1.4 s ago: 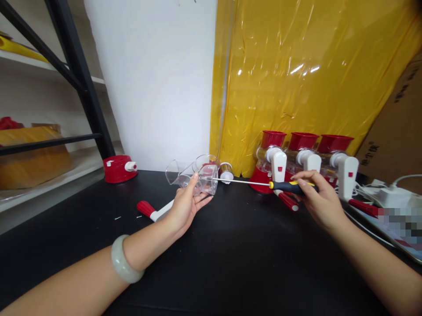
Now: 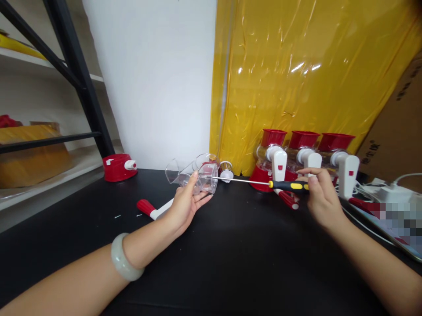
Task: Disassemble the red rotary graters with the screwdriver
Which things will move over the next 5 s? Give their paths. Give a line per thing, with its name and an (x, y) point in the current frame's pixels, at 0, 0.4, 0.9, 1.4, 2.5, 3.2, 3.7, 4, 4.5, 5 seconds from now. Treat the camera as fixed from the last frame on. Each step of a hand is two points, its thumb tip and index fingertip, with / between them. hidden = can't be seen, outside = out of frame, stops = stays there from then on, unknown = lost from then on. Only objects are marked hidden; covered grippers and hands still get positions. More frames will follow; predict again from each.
clear plastic grater housing: (189, 171) (189, 171) (190, 170) (188, 170) (188, 170) (188, 170) (189, 171) (185, 170) (181, 160) (179, 156)
clear plastic mounting base: (209, 179) (209, 178) (210, 178) (208, 178) (208, 178) (209, 178) (209, 178) (205, 178) (202, 171) (202, 170)
left hand: (200, 174)/(200, 174) (198, 173)/(200, 174) (200, 174)/(203, 175) (198, 173)/(203, 175) (199, 173)/(203, 175) (198, 173)/(204, 174) (197, 173)/(203, 173) (194, 173)/(198, 173) (191, 170)/(190, 171) (168, 160)/(187, 164)
right hand: (307, 176)/(300, 174) (298, 178)/(301, 173) (303, 177)/(306, 168) (303, 176)/(298, 176) (303, 181)/(303, 171) (298, 184)/(306, 171) unknown

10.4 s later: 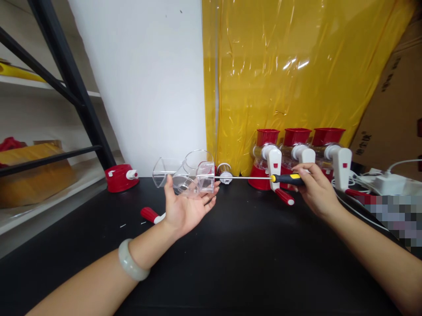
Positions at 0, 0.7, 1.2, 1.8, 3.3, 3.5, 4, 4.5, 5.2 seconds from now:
right hand: (297, 169)/(296, 170) (300, 170)/(301, 168) (307, 166)/(294, 171) (302, 168)/(295, 170) (301, 174)/(305, 166) (312, 167)/(301, 169) (303, 173)/(304, 165) (305, 171)/(305, 166) (316, 166)/(304, 166)

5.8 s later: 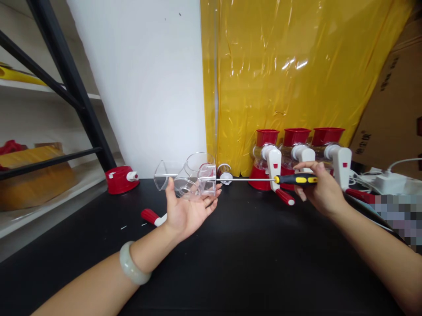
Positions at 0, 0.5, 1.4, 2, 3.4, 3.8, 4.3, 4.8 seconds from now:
black and yellow screwdriver: (282, 180) (281, 179) (281, 178) (281, 179) (292, 189) (291, 191) (288, 192) (275, 199)
clear plastic grater housing: (184, 173) (183, 172) (183, 173) (182, 172) hidden (208, 181) (202, 177) (199, 176)
clear plastic mounting base: (208, 180) (207, 179) (207, 179) (207, 179) hidden (223, 204) (227, 194) (226, 192)
right hand: (309, 164)/(297, 168) (314, 164)/(298, 168) (305, 174)/(302, 164) (299, 168)/(296, 176) (307, 172)/(307, 175) (306, 174)/(307, 177) (305, 175)/(306, 178) (288, 183)/(289, 187)

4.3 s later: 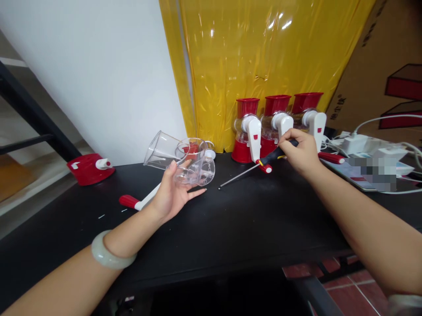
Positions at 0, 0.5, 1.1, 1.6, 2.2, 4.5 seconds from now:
black and yellow screwdriver: (263, 162) (249, 169) (240, 195) (253, 194) stops
clear plastic grater housing: (175, 156) (172, 157) (158, 155) (168, 157) (177, 153) (112, 156)
clear plastic mounting base: (205, 171) (204, 169) (194, 163) (205, 170) (204, 170) (207, 179)
left hand: (174, 160)/(195, 159) (167, 160)/(191, 159) (149, 159)/(190, 156) (167, 161)/(194, 158) (185, 166)/(172, 146) (121, 162)/(97, 161)
right hand: (280, 144)/(281, 147) (264, 153)/(265, 157) (251, 199)/(257, 192) (218, 180)/(214, 152) (217, 155)/(203, 159) (203, 173)/(203, 165)

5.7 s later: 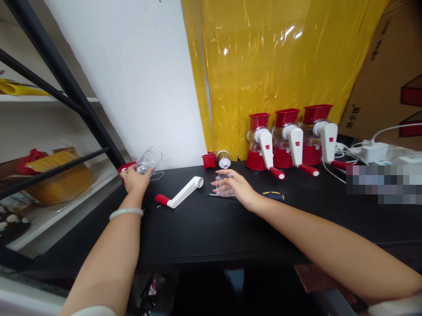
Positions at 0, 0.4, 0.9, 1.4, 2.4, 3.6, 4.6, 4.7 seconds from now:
black and yellow screwdriver: (264, 196) (264, 196) (264, 196) (264, 196) (264, 196) (251, 188) (254, 187) (255, 187)
clear plastic mounting base: (223, 184) (223, 184) (222, 185) (194, 172) (154, 190) stops
right hand: (223, 181)/(218, 174) (224, 177)/(218, 174) (223, 172)/(219, 175) (223, 174)/(220, 178) (218, 179)/(217, 185) (252, 193)/(257, 190) (258, 191)/(262, 188) (257, 190)/(262, 188)

